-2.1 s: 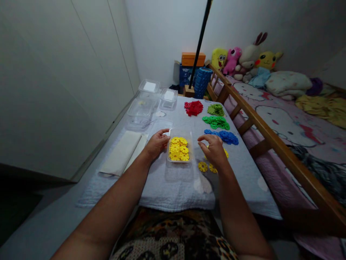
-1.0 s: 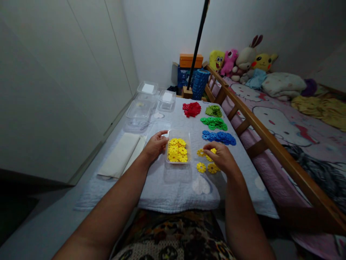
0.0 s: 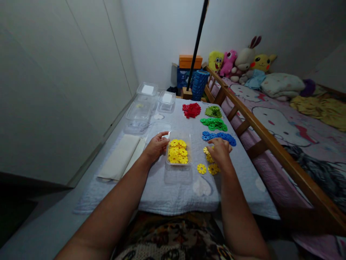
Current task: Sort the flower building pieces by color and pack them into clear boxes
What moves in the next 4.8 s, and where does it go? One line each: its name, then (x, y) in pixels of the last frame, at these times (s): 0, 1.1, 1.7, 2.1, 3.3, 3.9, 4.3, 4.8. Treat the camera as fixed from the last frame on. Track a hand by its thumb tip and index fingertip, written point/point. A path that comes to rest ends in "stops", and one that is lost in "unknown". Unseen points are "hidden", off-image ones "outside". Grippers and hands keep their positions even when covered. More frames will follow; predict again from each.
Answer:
yellow flower piece: (207, 150) (183, 142) (182, 144) hidden hidden hidden hidden hidden
yellow flower piece: hidden hidden hidden (210, 151) (202, 148) (179, 144) hidden hidden
right hand: (208, 146)/(207, 143) (188, 139)/(185, 139) (192, 138)/(190, 138) (212, 153)/(210, 149) (204, 146)/(205, 148) (183, 146)/(180, 143) (216, 148)/(213, 145) (211, 153)/(208, 149)

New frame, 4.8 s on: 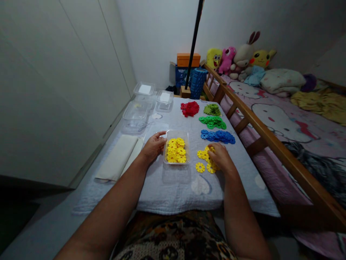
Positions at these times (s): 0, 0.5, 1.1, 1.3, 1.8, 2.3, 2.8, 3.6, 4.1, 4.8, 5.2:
yellow flower piece: (208, 149) (206, 148) (180, 146) hidden hidden hidden hidden hidden hidden hidden hidden
yellow flower piece: hidden hidden hidden hidden hidden (206, 152) (190, 149) (182, 157) (182, 157) hidden hidden
yellow flower piece: (201, 155) (201, 155) (201, 155) (201, 155) (201, 155) (201, 155) (201, 155) (201, 155) (199, 153) (176, 152) hidden
right hand: (210, 152)/(206, 147) (209, 145)/(207, 145) (186, 146)/(183, 146) (197, 141)/(194, 141) (203, 156)/(201, 153) (206, 152)/(203, 150) (194, 145)/(192, 146) (203, 149)/(200, 147) (202, 153)/(199, 150) (180, 150)/(177, 149) (188, 146)/(185, 145)

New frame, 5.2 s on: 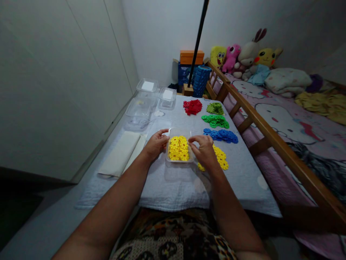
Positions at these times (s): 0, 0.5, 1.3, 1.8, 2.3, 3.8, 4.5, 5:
yellow flower piece: hidden (210, 146) (191, 139) (177, 139) hidden hidden hidden hidden
yellow flower piece: hidden hidden hidden hidden hidden (194, 144) (184, 154) hidden
pile of yellow flower pieces: (218, 157) (218, 157) (218, 157) (218, 157) (218, 157) (218, 157) (218, 157) (211, 160)
right hand: (191, 144)/(188, 143) (212, 147)/(211, 144) (195, 140)/(195, 141) (182, 139)/(180, 138) (199, 138)/(196, 137) (195, 142)/(194, 143) (193, 141)/(190, 137) (201, 164)/(211, 147)

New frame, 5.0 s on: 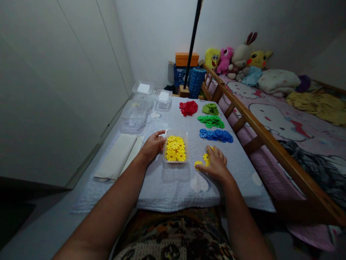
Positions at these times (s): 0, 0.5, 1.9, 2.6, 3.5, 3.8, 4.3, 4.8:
pile of yellow flower pieces: (207, 160) (199, 152) (207, 157) stops
yellow flower piece: hidden hidden hidden hidden (202, 148) (202, 146) (182, 142) hidden
right hand: (198, 164)/(207, 146) (196, 153)/(197, 143) (185, 137)/(182, 134) (197, 134)/(194, 135) (205, 147)/(205, 147) (204, 145)/(205, 145) (187, 140)/(186, 141) (185, 140)/(183, 141)

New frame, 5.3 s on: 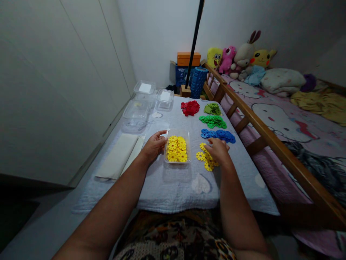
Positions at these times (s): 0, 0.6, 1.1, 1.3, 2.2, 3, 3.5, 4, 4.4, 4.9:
yellow flower piece: hidden (202, 147) (182, 146) (181, 149) hidden hidden hidden hidden hidden hidden
yellow flower piece: hidden hidden hidden hidden (205, 148) (183, 138) (181, 140) hidden hidden hidden
yellow flower piece: (200, 156) (200, 156) (200, 156) (200, 156) (200, 156) (200, 156) (200, 156) (200, 156) (199, 155) (186, 140)
right hand: (205, 145)/(206, 142) (204, 145)/(204, 146) (187, 145)/(186, 146) (185, 147)/(184, 147) (206, 148)/(207, 147) (187, 137)/(185, 137) (193, 135)/(189, 133) (201, 152)/(201, 148) (201, 152)/(200, 152) (190, 138)/(190, 140)

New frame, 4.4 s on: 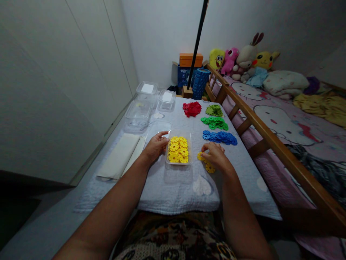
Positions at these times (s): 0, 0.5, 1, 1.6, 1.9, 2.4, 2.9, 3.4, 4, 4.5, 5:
yellow flower piece: (201, 156) (188, 141) (183, 142) hidden hidden hidden hidden hidden hidden hidden hidden
yellow flower piece: hidden hidden hidden hidden (210, 155) (205, 148) (181, 141) hidden hidden hidden hidden
yellow flower piece: hidden hidden hidden hidden hidden hidden hidden hidden (206, 153) (205, 154) (193, 146)
right hand: (203, 154)/(202, 154) (192, 140)/(191, 141) (189, 141)/(186, 140) (212, 154)/(211, 151) (211, 156)/(210, 154) (205, 147)/(206, 147) (186, 139)/(183, 140) (187, 137)/(184, 134) (207, 153)/(207, 154) (206, 155)/(207, 154) (195, 143)/(196, 144)

